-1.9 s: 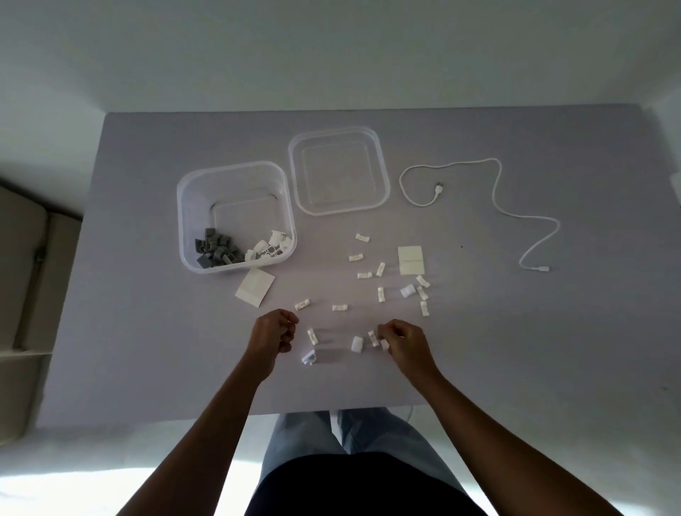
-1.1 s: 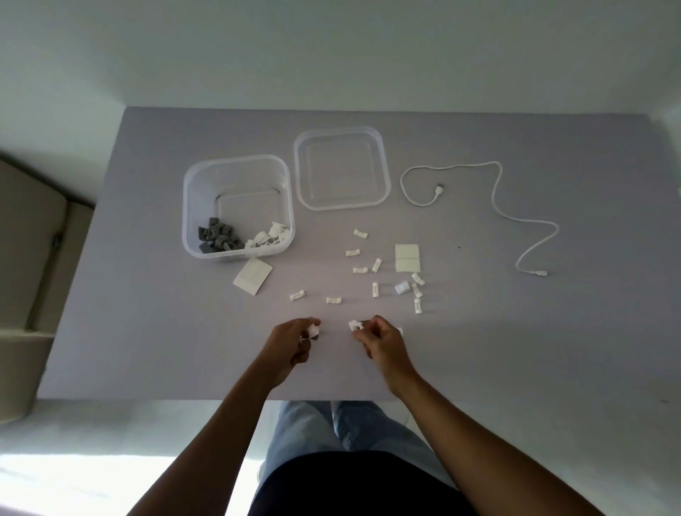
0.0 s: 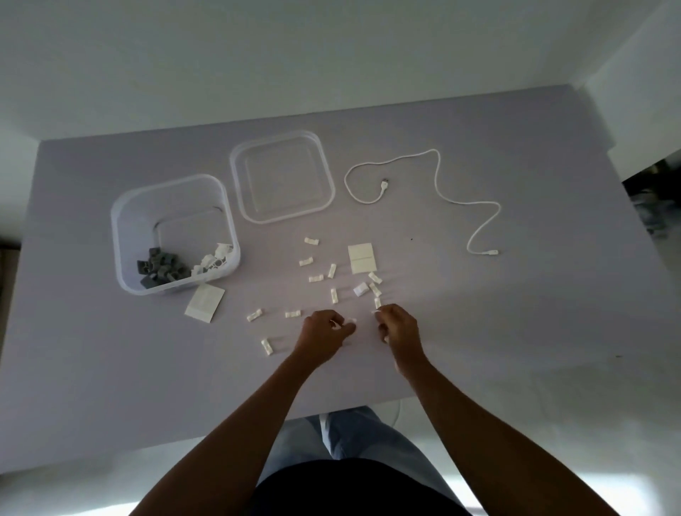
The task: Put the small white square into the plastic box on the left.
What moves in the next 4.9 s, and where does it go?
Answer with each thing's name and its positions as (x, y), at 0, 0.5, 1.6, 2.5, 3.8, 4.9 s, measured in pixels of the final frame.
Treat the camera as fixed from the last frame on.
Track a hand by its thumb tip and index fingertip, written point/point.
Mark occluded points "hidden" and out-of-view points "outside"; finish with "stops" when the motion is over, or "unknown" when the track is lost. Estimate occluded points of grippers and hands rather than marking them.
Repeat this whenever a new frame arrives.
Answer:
white square clip: (361, 289) (362, 290) (199, 247) hidden hidden hidden
white rectangular block: (312, 241) (312, 241) (312, 241) (312, 241) (303, 266) hidden
left hand: (354, 321)/(346, 329) (312, 289)/(305, 305) (153, 243)/(158, 244) (207, 246)/(215, 254) (260, 310)/(258, 296) (298, 313)/(292, 313)
right hand: (376, 315)/(375, 323) (366, 290)/(365, 283) (182, 251)/(189, 256) (217, 231)/(207, 235) (304, 276)/(300, 273) (378, 289)/(376, 304)

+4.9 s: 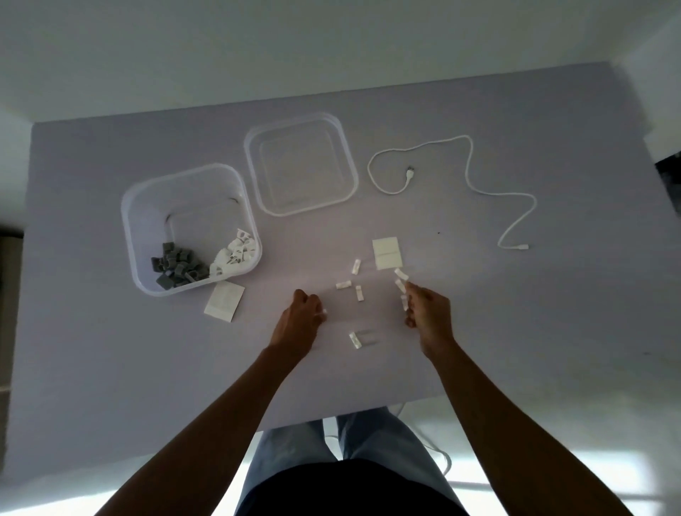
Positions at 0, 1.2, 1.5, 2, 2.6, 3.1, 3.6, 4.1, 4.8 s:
white rectangular block: (343, 285) (343, 285) (344, 285) (350, 292) (352, 293) (339, 288) (338, 287) (316, 284) hidden
white rectangular block: (401, 275) (401, 275) (401, 274) (398, 289) (399, 287) hidden hidden hidden hidden
left hand: (324, 312)/(317, 311) (337, 279)/(335, 292) (365, 296)/(340, 285) (349, 290)/(345, 293) (350, 292)/(341, 298) (340, 287)/(327, 289) (337, 286)/(326, 292) (316, 277)/(309, 288) (295, 308)/(302, 318)
right hand: (408, 288)/(407, 304) (426, 272)/(424, 292) (400, 287)/(406, 270) (400, 295)/(404, 292) (398, 290)/(402, 293) (382, 272)/(390, 295) (354, 284)/(360, 284) (359, 293)/(364, 296) (366, 296)/(360, 306)

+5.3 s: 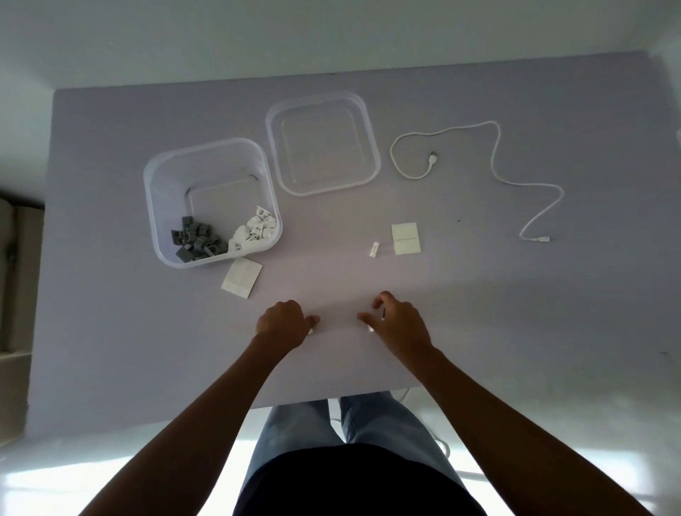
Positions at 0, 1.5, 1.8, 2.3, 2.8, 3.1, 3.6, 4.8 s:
white rectangular block: (375, 249) (369, 252) (343, 231) (290, 189) (238, 210) (221, 207) hidden hidden
white rectangular block: (311, 331) (279, 240) hidden hidden hidden hidden hidden hidden
left hand: (317, 314)/(294, 321) (289, 234)/(272, 240) (244, 217)/(240, 228) (199, 177)/(200, 193) (187, 193)/(192, 184) (151, 170)/(141, 158) (153, 178)/(157, 168) (280, 296)/(265, 277)
right hand: (360, 313)/(375, 308) (369, 242)/(388, 243) (363, 247)/(368, 253) (272, 182)/(276, 187) (233, 182)/(220, 182) (219, 189)/(210, 185) (188, 176)/(187, 185) (372, 246)/(384, 225)

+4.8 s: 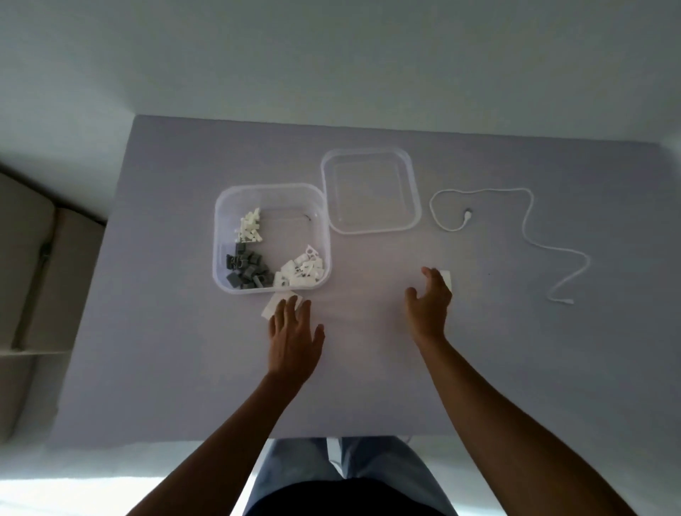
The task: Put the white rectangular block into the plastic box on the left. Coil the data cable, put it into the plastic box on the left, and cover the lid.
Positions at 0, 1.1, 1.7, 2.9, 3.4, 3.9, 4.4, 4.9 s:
white adhesive pad sheet: (277, 304) (315, 314) (267, 224) (279, 224) stops
white adhesive pad sheet: (445, 281) (385, 317) (311, 234) (304, 231) stops
white data cable: (527, 215) (527, 215) (527, 215) (527, 215) (522, 213) (554, 251) (611, 198) outside
left hand: (321, 328)/(307, 307) (316, 326)/(311, 325) (264, 231)/(258, 238) (304, 247)/(300, 230) (316, 229)/(315, 206) (446, 222)/(449, 211) (680, 247)/(610, 276) outside
right hand: (412, 291)/(423, 272) (388, 321)/(392, 319) (321, 236)/(320, 246) (392, 216)/(380, 205) (445, 250)/(444, 248) (503, 209)/(492, 231) outside outside

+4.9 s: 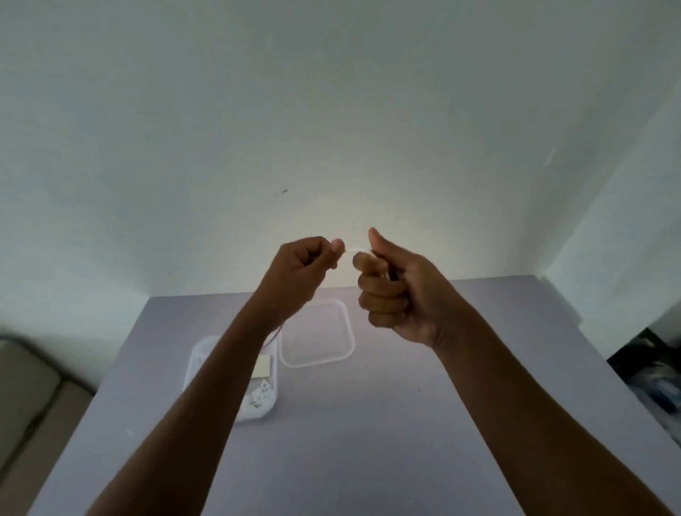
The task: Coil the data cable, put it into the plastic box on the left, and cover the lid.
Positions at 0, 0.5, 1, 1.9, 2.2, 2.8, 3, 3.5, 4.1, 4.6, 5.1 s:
white data cable: (355, 250) (335, 289) (333, 272) (188, 256) (122, 310) (117, 299) (123, 296) (135, 294) (160, 297) (181, 330) (220, 374)
left hand: (343, 241)/(334, 276) (330, 270)/(308, 306) (309, 289)/(290, 323) (143, 303)/(150, 320) (104, 292)/(111, 294) (107, 281)/(117, 272) (116, 283)/(128, 274) (130, 293)/(146, 288) (138, 282)/(153, 301) (179, 323)/(173, 315) (210, 365)/(212, 365)
right hand: (369, 231)/(379, 268) (339, 255)/(343, 286) (364, 198)/(350, 228) (178, 255)/(182, 279) (123, 320)/(125, 330) (107, 302)/(130, 300) (104, 293)/(132, 293) (124, 290)/(146, 297) (167, 282)/(169, 294) (190, 334)/(192, 328) (228, 374)/(234, 368)

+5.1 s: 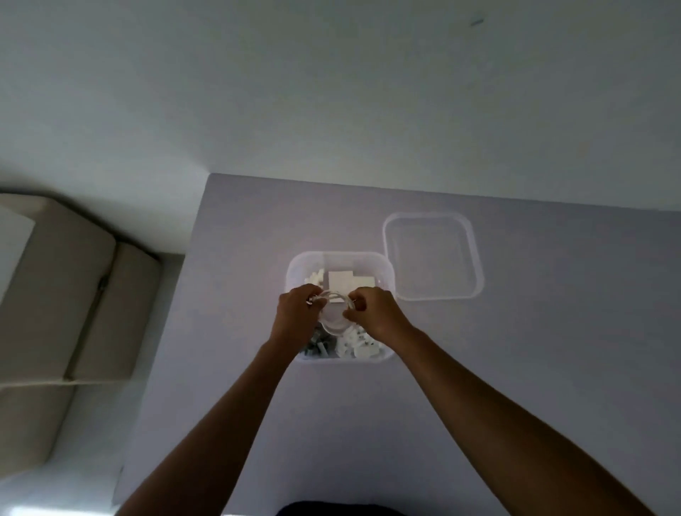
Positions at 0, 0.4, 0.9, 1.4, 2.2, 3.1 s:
white adhesive pad sheet: (340, 281) (340, 281) (340, 281) (340, 281) (340, 281) (385, 249)
white adhesive pad sheet: (364, 283) (364, 283) (364, 283) (364, 283) (364, 283) (404, 257)
white data cable: (335, 312) (346, 316) (349, 314) (343, 312) (343, 312) (385, 272)
clear plastic lid: (433, 255) (433, 255) (435, 260) (452, 221) (340, 302) (388, 262)
clear plastic box: (339, 307) (339, 307) (339, 307) (339, 307) (340, 308) (385, 269)
left hand: (322, 299)/(323, 297) (329, 304)/(329, 308) (335, 304)/(327, 296) (334, 249)/(324, 242) (297, 290)/(292, 300) (354, 242)/(345, 257)
right hand: (345, 313)/(349, 305) (367, 290)/(366, 288) (434, 311)/(428, 303) (477, 213)/(474, 217) (383, 279)/(389, 292) (432, 242)/(432, 259)

